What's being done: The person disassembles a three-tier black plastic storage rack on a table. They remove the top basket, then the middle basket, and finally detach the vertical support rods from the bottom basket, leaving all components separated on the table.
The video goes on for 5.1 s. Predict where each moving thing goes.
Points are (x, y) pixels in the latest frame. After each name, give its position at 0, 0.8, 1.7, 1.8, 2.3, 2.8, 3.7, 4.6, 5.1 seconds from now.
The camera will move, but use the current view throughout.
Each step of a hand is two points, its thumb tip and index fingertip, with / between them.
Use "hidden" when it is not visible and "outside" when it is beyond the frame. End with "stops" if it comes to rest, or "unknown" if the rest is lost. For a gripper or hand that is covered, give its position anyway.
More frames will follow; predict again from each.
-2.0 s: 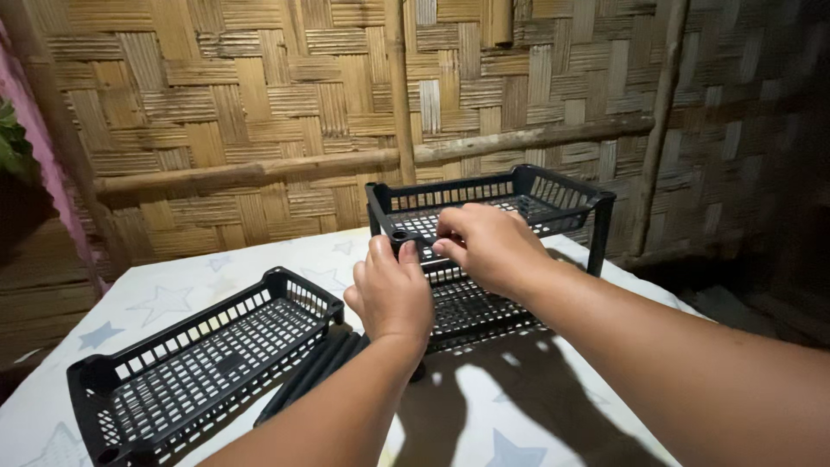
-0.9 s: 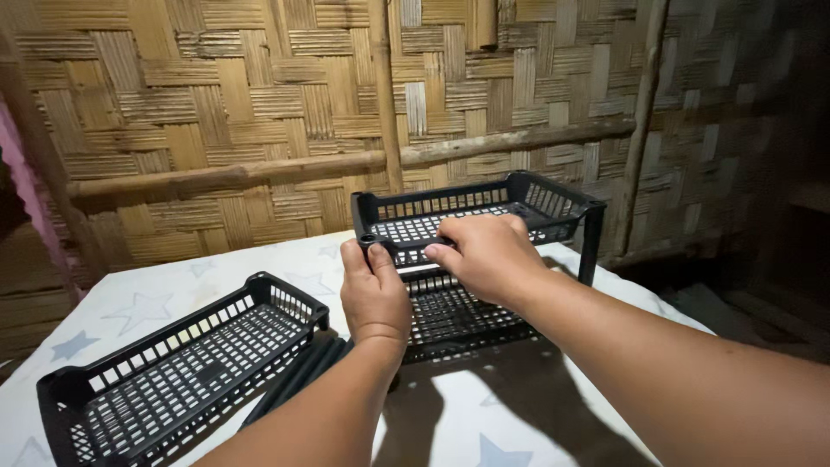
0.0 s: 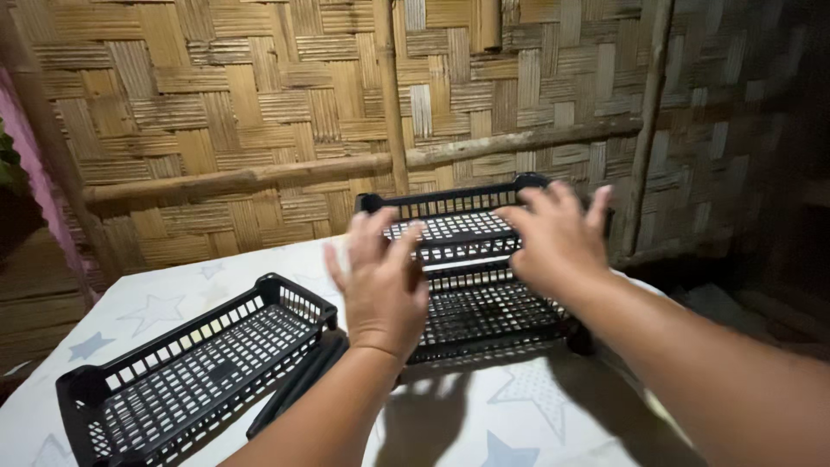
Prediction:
black plastic basket: (460, 223) (457, 223) (460, 220) (460, 221) (459, 212) (459, 217) (454, 216) (455, 217) (477, 214)
black plastic rod: hidden (343, 270) (345, 274) (346, 276) (347, 283) hidden hidden hidden (397, 279)
black plastic rod: hidden (563, 289) hidden hidden hidden hidden (567, 298) (566, 286) (594, 247)
left hand: (424, 278)/(419, 229) (446, 244)/(435, 213) (476, 234)/(463, 242) (477, 233)/(463, 240) (477, 226)/(463, 233) (383, 230)/(354, 192) (352, 235)/(341, 230) (365, 239)/(350, 231) (410, 296)/(384, 257)
right hand: (531, 253)/(500, 209) (554, 228)/(575, 208) (564, 227)/(567, 226) (565, 225)/(566, 224) (573, 204)/(565, 228) (535, 219)/(570, 179) (525, 222)/(555, 188) (527, 219)/(552, 185) (476, 280)/(489, 202)

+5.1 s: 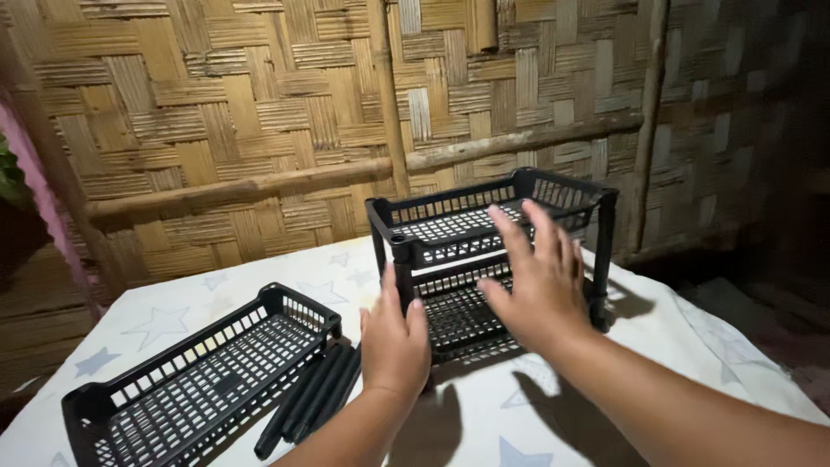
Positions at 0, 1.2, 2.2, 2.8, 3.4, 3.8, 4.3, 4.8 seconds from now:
black plastic basket: (482, 218) (474, 214) (500, 215) (491, 212) (493, 213) (495, 208) stops
black plastic basket with feet: (477, 309) (475, 302) (504, 304) (498, 302) (498, 304) (500, 301) stops
black plastic rod: (379, 249) (384, 265) (435, 304) (429, 308) hidden hidden hidden hidden
black plastic rod: (403, 285) (494, 303) (574, 294) (568, 295) (569, 297) (572, 295) (568, 290) (566, 290)
black plastic rod: (603, 249) (564, 221) hidden hidden hidden hidden hidden hidden
left hand: (416, 303)/(390, 263) (462, 374)/(451, 323) (429, 245)/(417, 237) (422, 230)/(413, 222) (424, 231)/(418, 218) (426, 231)/(422, 216) (423, 226)/(418, 212) (425, 233)/(419, 221)
right hand: (483, 285)/(494, 207) (479, 295)/(519, 207) (549, 271)/(564, 207) (541, 258)/(547, 215) (567, 237)/(568, 217) (576, 223)/(571, 218) (562, 223)/(562, 206) (562, 213)/(565, 205)

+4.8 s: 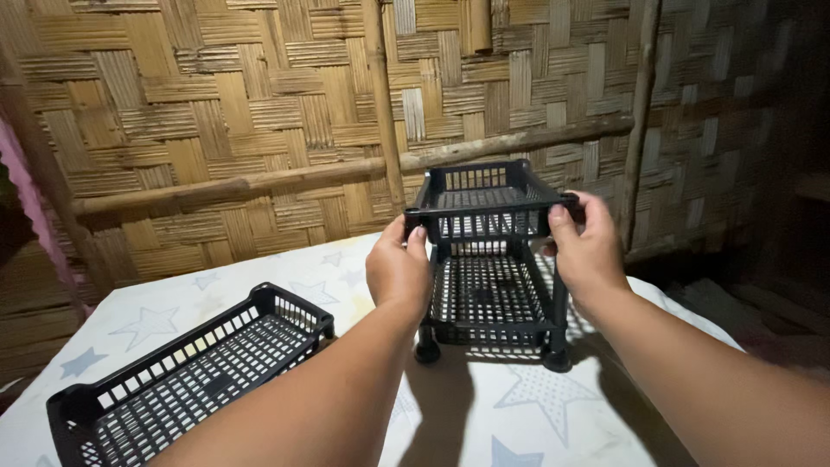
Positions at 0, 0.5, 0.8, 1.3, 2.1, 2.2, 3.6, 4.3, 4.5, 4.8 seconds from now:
black plastic basket: (485, 201) (470, 166) (438, 180) (355, 214) (350, 264) (372, 273) stops
black plastic basket with feet: (489, 294) (477, 300) (477, 300) (477, 300) (477, 300) (477, 300) (510, 281) stops
black plastic rod: hidden (412, 290) (412, 290) (412, 290) (412, 290) (412, 290) (479, 285) (490, 286) (481, 289) (472, 285)
black plastic rod: (560, 285) (543, 282) (543, 282) (543, 282) (543, 282) (543, 282) (598, 263) (616, 265) (611, 268) (606, 268)
black plastic rod: hidden (505, 210) (505, 210) (505, 210) (505, 210) (505, 210) (510, 197) stops
black plastic rod: hidden (412, 218) (412, 218) (412, 218) (412, 218) (412, 218) (424, 209) (433, 212) stops
left hand: (419, 230)/(414, 218) (403, 215)/(401, 195) (373, 224)/(369, 206) (310, 256)/(304, 244) (320, 305)/(313, 292) (325, 311)/(308, 289) (381, 330)/(363, 295) (398, 343)/(380, 322) (431, 312)/(419, 279) (466, 329)/(454, 284)
right hand: (555, 209)/(558, 201) (545, 188)/(548, 170) (505, 201)/(518, 187) (443, 227)/(422, 209) (429, 251)/(416, 242) (432, 230)/(427, 238) (463, 279)/(463, 269) (475, 325)/(487, 301) (475, 332)/(487, 319) (498, 318)/(491, 294)

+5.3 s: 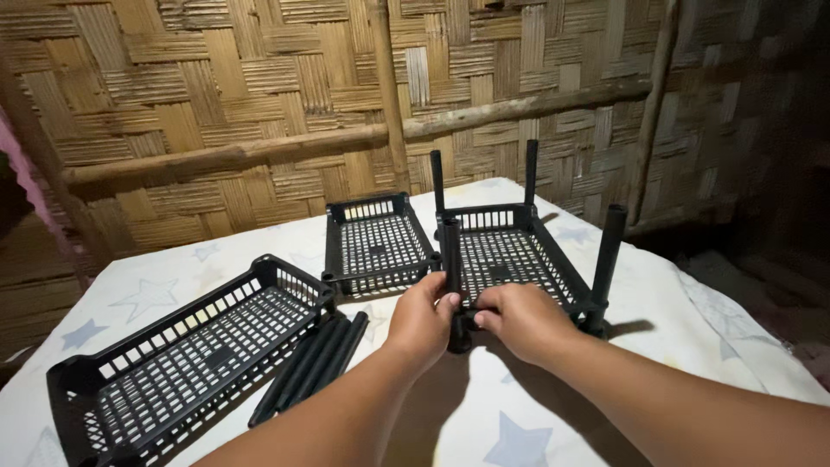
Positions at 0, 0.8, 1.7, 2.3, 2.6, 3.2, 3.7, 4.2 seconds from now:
black plastic basket with feet: (507, 266) (497, 268) (497, 270) (490, 268) (488, 271) (489, 269) (485, 272) (494, 274)
black plastic rod: (453, 263) (442, 264) (441, 265) (371, 297) (352, 334) (353, 344) stops
black plastic rod: (607, 254) (596, 256) (595, 258) (591, 257) (588, 258) (592, 238) (572, 256) (481, 275)
black plastic rod: (530, 171) (524, 174) (523, 177) (518, 175) (516, 177) (522, 174) (521, 176) (599, 200)
black plastic rod: (438, 180) (431, 183) (431, 185) (426, 183) (422, 185) (432, 182) (432, 184) (503, 180)
left hand: (455, 293)/(458, 279) (446, 297)/(447, 288) (450, 297)/(442, 286) (385, 328)/(359, 326) (358, 359)/(331, 341) (475, 340)/(473, 300) (449, 315)/(456, 305) (428, 288)/(431, 276)
right hand: (476, 320)/(479, 312) (457, 316)/(464, 310) (462, 321)/(474, 329) (456, 319)/(468, 329) (456, 321)/(466, 327) (509, 293)/(504, 263) (568, 299)/(597, 260) (472, 318)/(493, 297)

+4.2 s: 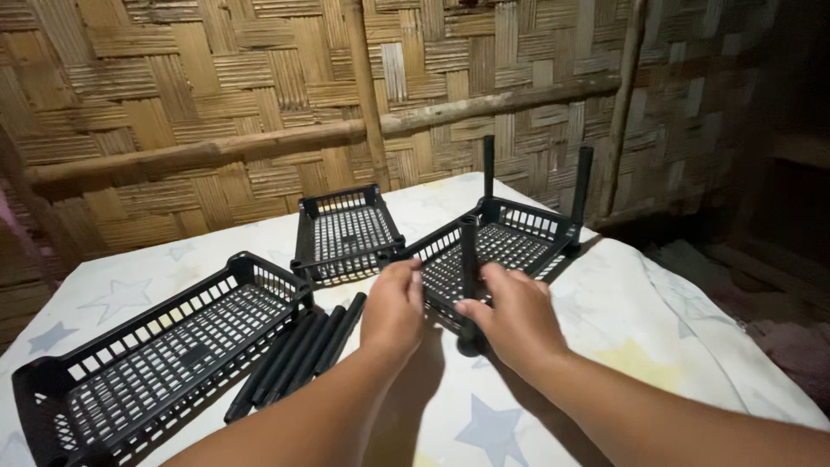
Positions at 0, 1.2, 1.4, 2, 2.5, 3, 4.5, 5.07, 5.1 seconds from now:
black plastic rod: (469, 262) (451, 255) (447, 259) (445, 253) (447, 254) (446, 251) (438, 251) (433, 251) (423, 242)
left hand: (417, 276)/(420, 264) (459, 289)/(455, 266) (463, 284)/(467, 264) (461, 283)/(455, 263) (460, 285)/(466, 269) (460, 284)/(456, 267) (462, 285)/(460, 260) (466, 277)/(447, 276) (466, 275)/(444, 275)
right hand: (461, 303)/(481, 282) (486, 305)/(475, 297) (483, 308)/(475, 304) (478, 309)/(477, 301) (476, 307)/(477, 302) (477, 310)/(474, 299) (481, 310)/(480, 299) (475, 308)/(476, 302) (474, 307)/(476, 303)

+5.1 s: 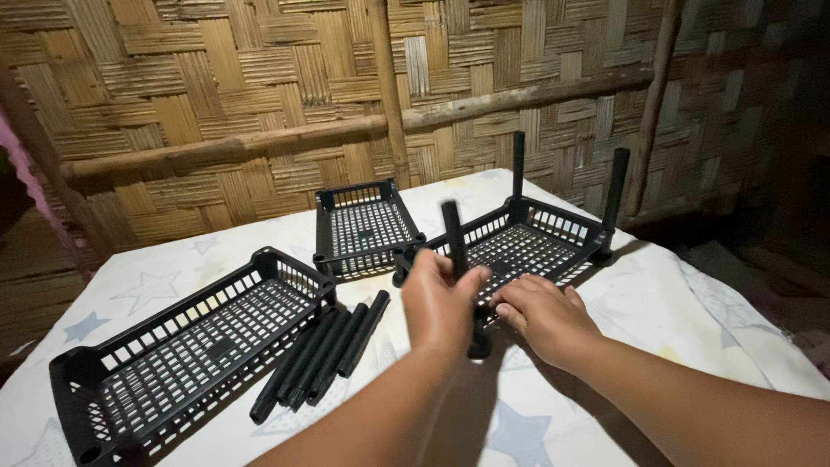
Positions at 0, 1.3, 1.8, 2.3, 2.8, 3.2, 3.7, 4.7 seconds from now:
black plastic basket with feet: (507, 254) (499, 275) (490, 267) (498, 265) (494, 252) (468, 251) stops
black plastic rod: (456, 246) (371, 335) stops
black plastic rod: (615, 188) (632, 213) (617, 216) (633, 221) (567, 238) (512, 254) (515, 255) (506, 259)
black plastic rod: (517, 165) (543, 173) (545, 172) (567, 168) (610, 189) (583, 200) stops
left hand: (490, 278)/(466, 277) (450, 315)/(446, 311) (417, 304)/(432, 300) (408, 302)/(418, 280) (452, 307)/(443, 275) (500, 288)/(486, 256) (514, 283)/(508, 257) (514, 282)/(508, 269)
right hand: (496, 310)/(498, 306) (520, 313)/(525, 290) (584, 268)/(635, 213) (613, 256)/(630, 258) (547, 279)/(568, 274) (505, 293)/(528, 289) (518, 303)/(535, 303) (509, 326)/(502, 306)

